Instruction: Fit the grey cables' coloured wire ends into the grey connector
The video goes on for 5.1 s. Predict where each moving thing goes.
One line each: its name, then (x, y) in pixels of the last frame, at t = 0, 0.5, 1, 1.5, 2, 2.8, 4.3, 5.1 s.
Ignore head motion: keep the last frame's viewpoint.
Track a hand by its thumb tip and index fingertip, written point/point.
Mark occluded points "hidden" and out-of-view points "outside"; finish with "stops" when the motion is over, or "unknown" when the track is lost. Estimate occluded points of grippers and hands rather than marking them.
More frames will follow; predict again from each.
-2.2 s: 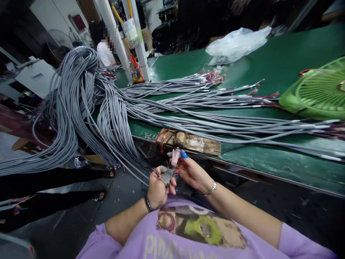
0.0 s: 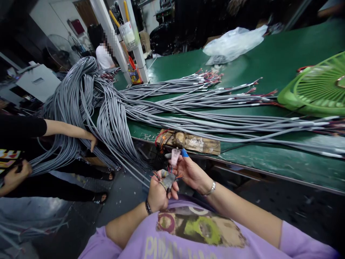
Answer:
grey cable ends with coloured wires: (168, 179) (168, 176) (167, 178) (166, 180) (170, 182) (166, 177) (170, 186) (167, 183)
left hand: (174, 173)/(171, 178) (172, 170)/(172, 175) (172, 173)/(171, 179) (173, 177)/(171, 181) (176, 178)/(173, 183) (171, 171)/(169, 177) (175, 180)/(172, 186) (172, 179)/(171, 184)
right hand: (182, 149)/(172, 158) (176, 158)/(171, 165) (173, 172)/(175, 173) (177, 164)/(179, 167) (173, 173)/(176, 176) (180, 152)/(175, 160) (175, 180)/(177, 182) (179, 172)/(177, 176)

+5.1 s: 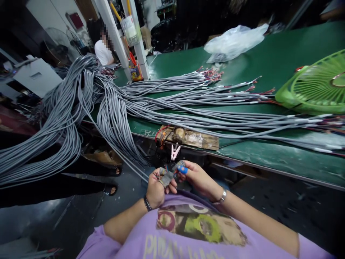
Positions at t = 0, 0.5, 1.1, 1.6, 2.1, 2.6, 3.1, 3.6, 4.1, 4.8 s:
grey cable ends with coloured wires: (167, 177) (166, 170) (162, 173) (154, 175) (164, 177) (164, 177) (163, 178) (162, 176) (162, 175) (167, 175)
left hand: (172, 172)/(170, 177) (171, 165)/(168, 169) (168, 169)/(165, 173) (158, 169)/(156, 173) (169, 172)/(168, 177) (169, 172)/(168, 178) (168, 173)/(167, 179) (168, 172)/(167, 178) (167, 168)/(165, 174) (172, 170)/(169, 174)
right hand: (179, 166)/(177, 170) (178, 147)/(172, 154) (184, 161)/(184, 173) (170, 146)/(173, 152) (169, 170)/(173, 172) (171, 170)/(172, 174) (165, 170)/(167, 173) (167, 169)/(168, 171) (179, 158)/(178, 166) (197, 119)/(199, 127)

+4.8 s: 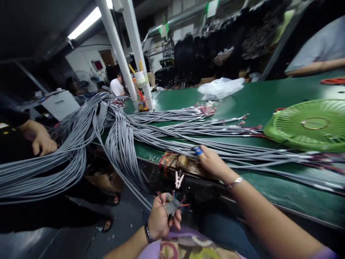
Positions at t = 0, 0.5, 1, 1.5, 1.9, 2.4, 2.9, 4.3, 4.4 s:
grey cable ends with coloured wires: (172, 206) (171, 208) (172, 199) (173, 198) (169, 201) (169, 199) (168, 199) (172, 198) (173, 197)
left hand: (177, 200)/(173, 205) (176, 201)/(173, 207) (178, 196)/(175, 200) (179, 193)/(175, 199) (174, 195)/(171, 200) (175, 193)/(171, 199) (173, 193)/(171, 198) (178, 192)/(175, 199) (178, 192)/(176, 197)
right hand: (197, 150)/(200, 157) (200, 169)/(199, 163) (182, 173)/(177, 182) (182, 172)/(176, 179) (181, 176)/(178, 181) (182, 172)/(176, 178) (182, 174)/(175, 180) (182, 175)/(179, 183) (182, 175)/(180, 184)

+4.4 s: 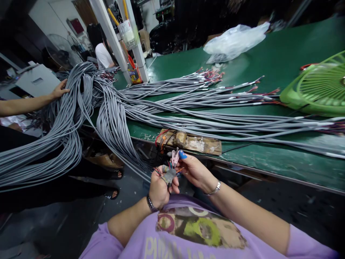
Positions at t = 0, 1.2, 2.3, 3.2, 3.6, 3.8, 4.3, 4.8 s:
left hand: (174, 169)/(172, 175) (173, 168)/(168, 173) (168, 172)/(164, 177) (171, 173)/(167, 180) (170, 174)/(166, 180) (171, 170)/(166, 177) (173, 169)/(169, 176) (171, 173)/(167, 179)
right hand: (179, 153)/(176, 161) (177, 157)/(174, 163) (179, 156)/(175, 162) (182, 156)/(174, 165) (179, 155)/(175, 163) (178, 152)/(175, 162) (178, 151)/(172, 158) (185, 168)/(178, 173)

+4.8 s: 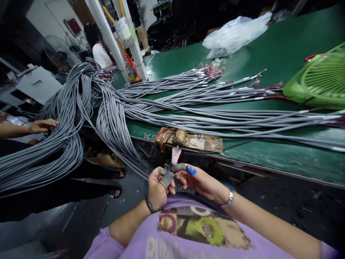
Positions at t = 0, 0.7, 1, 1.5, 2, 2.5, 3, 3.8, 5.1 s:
left hand: (171, 172)/(168, 178) (174, 178)/(173, 185) (171, 175)/(170, 180) (174, 170)/(171, 174) (175, 171)/(172, 175) (168, 173)/(168, 179) (169, 168)/(169, 173) (167, 172)/(167, 177) (173, 169)/(170, 175)
right hand: (186, 167)/(178, 172) (175, 177)/(178, 179) (176, 177)/(178, 178) (179, 151)/(176, 161) (183, 150)/(173, 158) (175, 176)/(177, 179) (179, 150)/(174, 157) (180, 170)/(177, 175) (180, 150)/(176, 160)

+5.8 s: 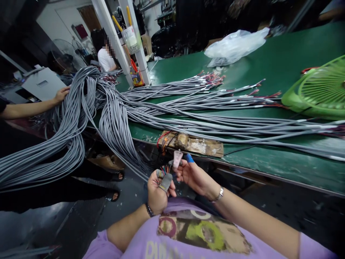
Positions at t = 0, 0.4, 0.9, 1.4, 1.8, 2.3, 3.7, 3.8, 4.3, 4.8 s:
grey cable ends with coloured wires: (165, 181) (173, 185) (161, 172) (169, 175) (170, 177) (162, 176) (159, 177) (161, 178) (167, 193) (172, 183)
left hand: (170, 174)/(167, 179) (178, 180)/(173, 184) (166, 166)/(163, 172) (173, 169)/(169, 176) (174, 170)/(170, 177) (166, 173)/(163, 172) (162, 172)/(159, 175) (164, 173)/(161, 176) (175, 188)/(177, 184) (177, 180)/(178, 175)
right hand: (185, 157)/(177, 166) (176, 174)/(178, 178) (186, 156)/(180, 166) (182, 151)/(175, 161) (181, 150)/(174, 156) (180, 157)/(176, 161) (179, 167)/(176, 171) (175, 171)/(176, 176) (183, 157)/(181, 164) (179, 151)/(174, 156)

